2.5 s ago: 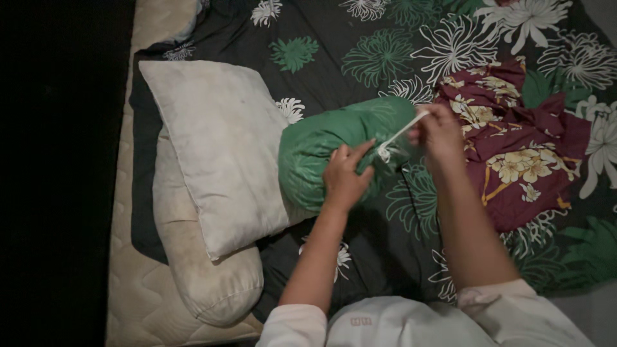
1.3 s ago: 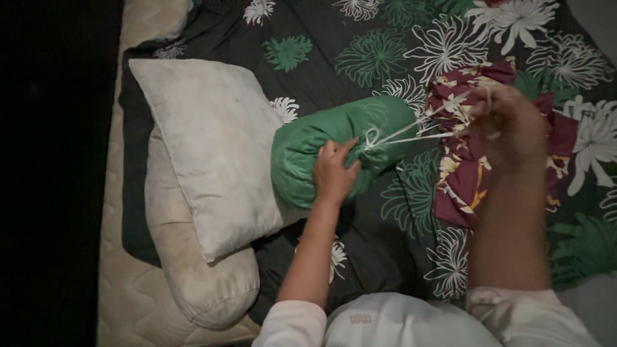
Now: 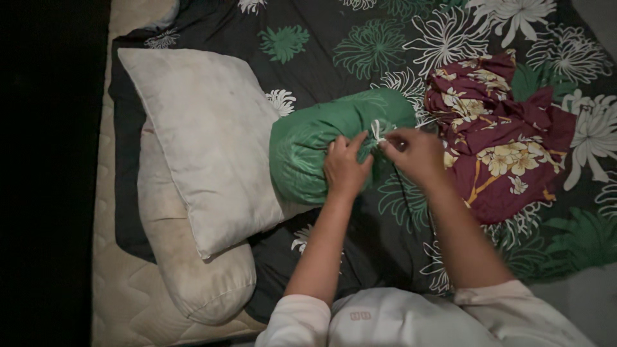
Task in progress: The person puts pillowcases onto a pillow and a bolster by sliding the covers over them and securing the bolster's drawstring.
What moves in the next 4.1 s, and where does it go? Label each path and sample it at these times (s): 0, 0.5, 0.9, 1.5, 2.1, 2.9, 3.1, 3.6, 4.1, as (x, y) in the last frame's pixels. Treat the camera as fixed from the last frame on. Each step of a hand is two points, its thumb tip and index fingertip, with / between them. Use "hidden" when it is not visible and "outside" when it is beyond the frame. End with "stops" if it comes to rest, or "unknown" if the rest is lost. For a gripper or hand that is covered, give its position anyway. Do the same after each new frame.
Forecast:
green bolster cover: (330, 143) (330, 139) (330, 141) (330, 142) (331, 141) (337, 134) (341, 133) (347, 132) (346, 137)
white drawstring: (378, 134) (375, 137) (376, 140) (379, 140) (382, 136) (393, 134) (420, 130) (411, 142) (401, 155)
left hand: (371, 158)/(366, 131) (369, 158)/(361, 135) (368, 160)/(363, 133) (370, 158)/(366, 131) (369, 158)/(365, 130) (380, 147)/(373, 123) (371, 148)/(365, 126) (371, 143)/(370, 125) (365, 125)/(355, 118)
right hand: (384, 143)/(389, 138) (386, 139)/(389, 131) (390, 141)/(390, 132) (386, 141)/(388, 136) (391, 144)/(393, 129) (408, 128)/(409, 124) (475, 109)/(477, 100) (381, 167)/(381, 145) (377, 177)/(384, 166)

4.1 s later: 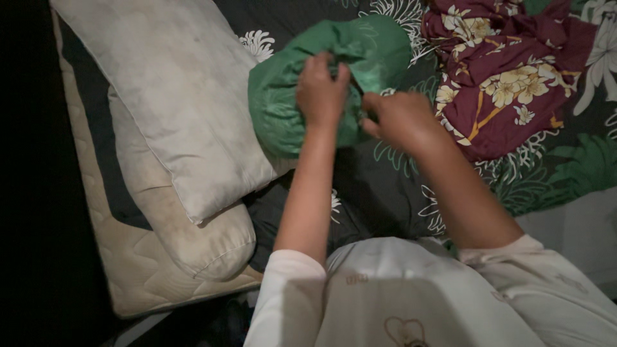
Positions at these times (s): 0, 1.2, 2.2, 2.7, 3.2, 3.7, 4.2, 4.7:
green bolster cover: (323, 82) (315, 81) (314, 79) (321, 82) (343, 90) (327, 103) (326, 95) (330, 90)
cream bolster: hidden hidden hidden hidden (375, 50) (362, 69) (358, 76) (326, 104)
white drawstring: (387, 93) (399, 50) (434, 44) stops
left hand: (342, 64)/(330, 57) (340, 86)/(345, 85) (330, 77)/(329, 61) (344, 82)/(329, 45) (286, 91)/(299, 76) (286, 88)/(284, 66) (324, 88)/(295, 92) (264, 77)/(262, 76)
right hand: (363, 123)/(370, 108) (491, 4)/(487, 4) (371, 98)/(368, 88) (363, 86)/(354, 65) (429, 25)/(440, 4) (355, 135)/(350, 126) (358, 113)/(348, 90) (349, 156)/(351, 149)

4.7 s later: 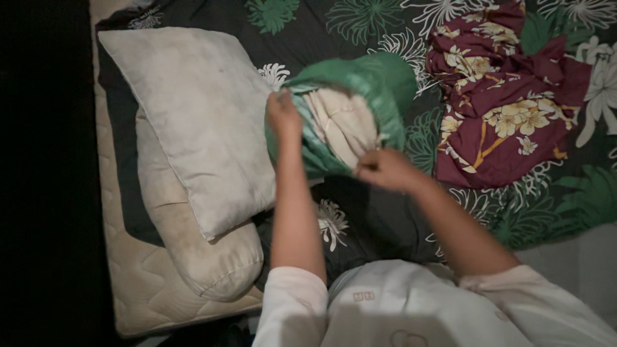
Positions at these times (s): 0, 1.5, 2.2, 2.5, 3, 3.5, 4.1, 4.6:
green bolster cover: (347, 111) (346, 111) (348, 115) (345, 114) (360, 102) (357, 95) (353, 100) (350, 101)
cream bolster: (342, 123) (337, 148) (319, 118) (320, 108) (313, 110) (305, 143) (291, 158) (300, 169)
left hand: (286, 93)/(285, 93) (297, 122)/(300, 125) (296, 109)/(282, 99) (290, 93)/(276, 91) (281, 79)/(265, 71) (261, 109)/(271, 100) (236, 127)/(252, 125) (263, 142)/(274, 130)
right hand: (359, 175)/(362, 169) (369, 125)/(362, 119) (351, 157)/(349, 115) (359, 142)/(363, 125) (321, 190)/(317, 183) (358, 127)/(354, 117) (351, 116)/(354, 119) (332, 124)/(335, 121)

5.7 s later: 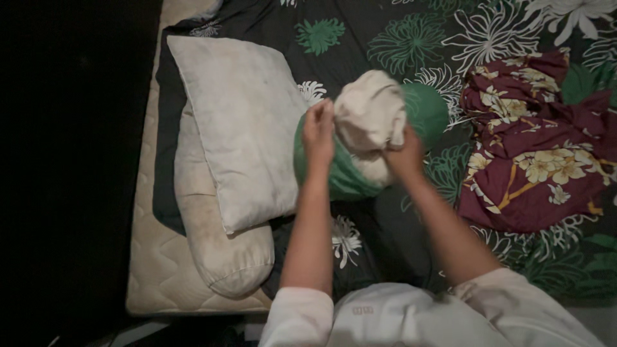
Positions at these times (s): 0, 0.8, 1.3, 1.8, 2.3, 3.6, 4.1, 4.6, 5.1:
green bolster cover: (352, 164) (335, 147) (325, 145) (325, 135) (343, 130) (351, 131) (353, 115) (350, 125) (334, 131)
cream bolster: (369, 120) (396, 120) (397, 114) (404, 122) (416, 161) (431, 184) (505, 139) (492, 167) (461, 167)
left hand: (329, 108)/(328, 106) (316, 156)/(307, 155) (381, 166)/(369, 173) (339, 181)/(331, 181) (348, 152)/(332, 141) (342, 130)/(341, 136) (424, 126)/(417, 131) (414, 164)/(405, 166) (363, 168)/(360, 173)
right hand: (375, 145)/(394, 114) (437, 122)/(449, 107) (432, 106)/(445, 92) (440, 119)/(453, 103) (446, 177)/(451, 157) (408, 175)/(415, 166) (483, 140)/(495, 140) (479, 175)/(482, 170) (501, 195)/(502, 190)

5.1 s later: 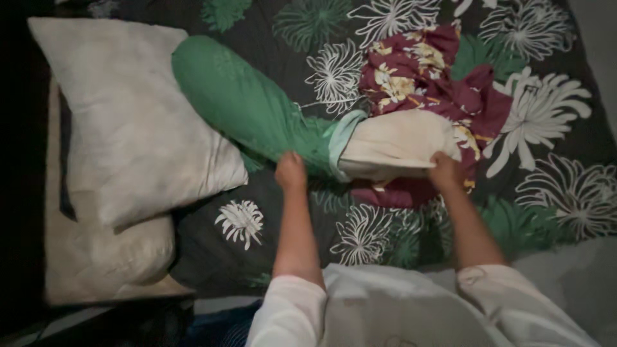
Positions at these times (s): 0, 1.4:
green bolster cover: (260, 116) (254, 138)
cream bolster: (395, 145) (391, 205)
left hand: (295, 153)/(293, 159) (318, 172)/(304, 160)
right hand: (432, 171)/(433, 166) (354, 199)/(360, 186)

